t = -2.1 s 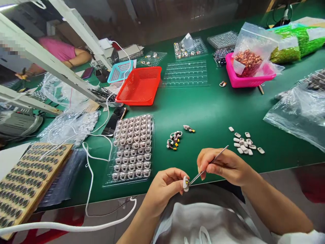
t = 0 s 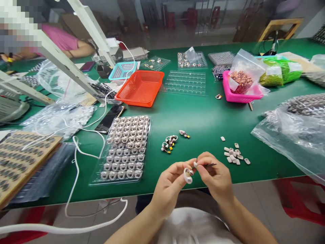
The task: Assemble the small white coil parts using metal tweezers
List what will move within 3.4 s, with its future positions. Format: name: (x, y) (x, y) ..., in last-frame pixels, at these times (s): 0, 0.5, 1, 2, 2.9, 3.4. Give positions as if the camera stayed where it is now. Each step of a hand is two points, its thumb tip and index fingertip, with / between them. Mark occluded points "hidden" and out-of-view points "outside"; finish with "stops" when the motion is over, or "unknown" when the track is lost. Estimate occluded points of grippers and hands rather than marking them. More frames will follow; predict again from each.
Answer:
metal tweezers: (209, 165) (203, 168) (197, 171) (194, 178) (200, 171) (199, 170)
white coil housing with yellow component: (188, 176) (180, 173) (177, 172) (177, 172) (176, 170) (178, 172)
small white cap: (196, 164) (190, 169) (183, 174) hidden (186, 174) (185, 174)
left hand: (190, 173)/(191, 171) (183, 170)/(185, 168) (181, 170)/(180, 169) (177, 170)/(177, 167) (180, 169)/(181, 168) (182, 171)/(181, 169)
right hand: (199, 165)/(199, 170) (192, 170)/(182, 166) (187, 174)/(183, 172) (189, 178)/(182, 173) (189, 175)/(186, 169) (189, 173)/(188, 173)

